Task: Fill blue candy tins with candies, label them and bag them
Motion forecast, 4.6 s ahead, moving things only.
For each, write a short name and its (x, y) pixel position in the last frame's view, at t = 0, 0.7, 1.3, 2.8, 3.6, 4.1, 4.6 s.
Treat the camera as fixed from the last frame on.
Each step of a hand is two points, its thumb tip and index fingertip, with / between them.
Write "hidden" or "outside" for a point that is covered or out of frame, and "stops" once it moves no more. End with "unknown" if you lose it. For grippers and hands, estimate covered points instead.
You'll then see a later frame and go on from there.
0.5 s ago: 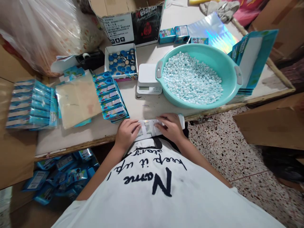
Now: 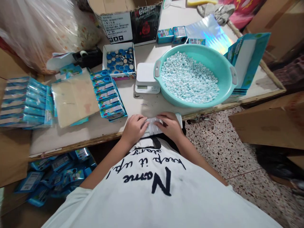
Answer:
sheet of holographic labels: (152, 127) (154, 127) (150, 129) (150, 127) (146, 125) (141, 123) (141, 123)
holographic sticker strip: hidden hidden hidden hidden (128, 119) (99, 78) (100, 74)
left hand: (149, 123)/(149, 119) (148, 123)/(147, 120) (147, 122)/(146, 120) (146, 126)/(147, 126) (123, 118)/(118, 119) (89, 73)/(76, 68) (93, 70)/(83, 69)
right hand: (155, 122)/(154, 118) (160, 121)/(158, 118) (148, 122)/(145, 120) (148, 121)/(145, 121) (147, 113)/(145, 112) (112, 80)/(113, 76) (105, 70)/(106, 69)

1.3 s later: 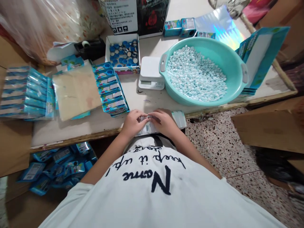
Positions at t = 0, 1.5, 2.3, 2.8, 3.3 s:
sheet of holographic labels: (152, 125) (152, 124) (148, 121) (143, 119) (143, 119)
holographic sticker strip: hidden hidden (131, 114) (102, 69) (102, 66)
left hand: (149, 119)/(148, 116) (148, 123)/(149, 123) (126, 112)/(121, 113) (91, 63)/(77, 57) (95, 61)/(85, 59)
right hand: (150, 118)/(147, 116) (151, 118)/(147, 117) (149, 109)/(147, 109) (116, 72)/(116, 68) (108, 62)/(109, 60)

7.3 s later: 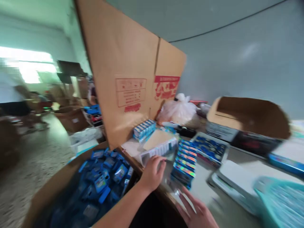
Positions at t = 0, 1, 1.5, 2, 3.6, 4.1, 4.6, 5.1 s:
sheet of holographic labels: (157, 150) (157, 150) (157, 150) hidden (152, 117) (280, 143) outside outside
clear plastic bag: hidden hidden hidden hidden hidden hidden (164, 138) (162, 132)
holographic sticker strip: hidden (184, 189) (191, 187) (197, 146) hidden hidden hidden hidden
left hand: (165, 164)/(168, 161) (177, 179)/(173, 176) (188, 180)/(181, 180) (195, 146)/(190, 143) (150, 137)/(149, 137) (255, 151)/(250, 139) (167, 146)/(167, 143) (151, 130)/(154, 131)
right hand: (199, 208)/(188, 202) (191, 196)/(189, 188) (189, 194)/(190, 187) (203, 151)/(204, 141) (218, 197)/(220, 186) outside outside/(229, 219) (219, 220)/(212, 206)

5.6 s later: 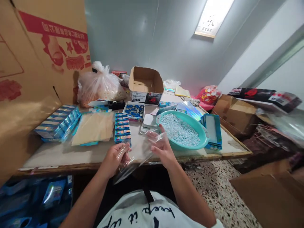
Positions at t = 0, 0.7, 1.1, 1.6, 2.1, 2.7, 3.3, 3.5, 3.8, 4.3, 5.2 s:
clear plastic bag: (139, 155) (151, 166) (154, 162) (179, 160) (172, 131) (168, 133) (171, 137) (158, 142) (161, 152) (152, 154) (155, 139)
left hand: (130, 144)/(130, 151) (143, 152)/(140, 147) (133, 141)/(135, 148) (172, 169)/(178, 163) (165, 150)/(164, 137) (160, 138)/(167, 131) (155, 147)/(159, 145) (150, 152)/(153, 145) (149, 162)/(146, 166) (147, 151)/(145, 148) (154, 158)/(162, 157)
right hand: (153, 148)/(158, 126) (177, 155)/(171, 158) (175, 153)/(173, 163) (210, 164)/(207, 176) (177, 147)/(181, 157) (168, 145)/(166, 140) (161, 145)/(157, 143) (159, 144)/(156, 147) (154, 157)/(163, 166) (160, 155)/(164, 156) (162, 140)/(147, 135)

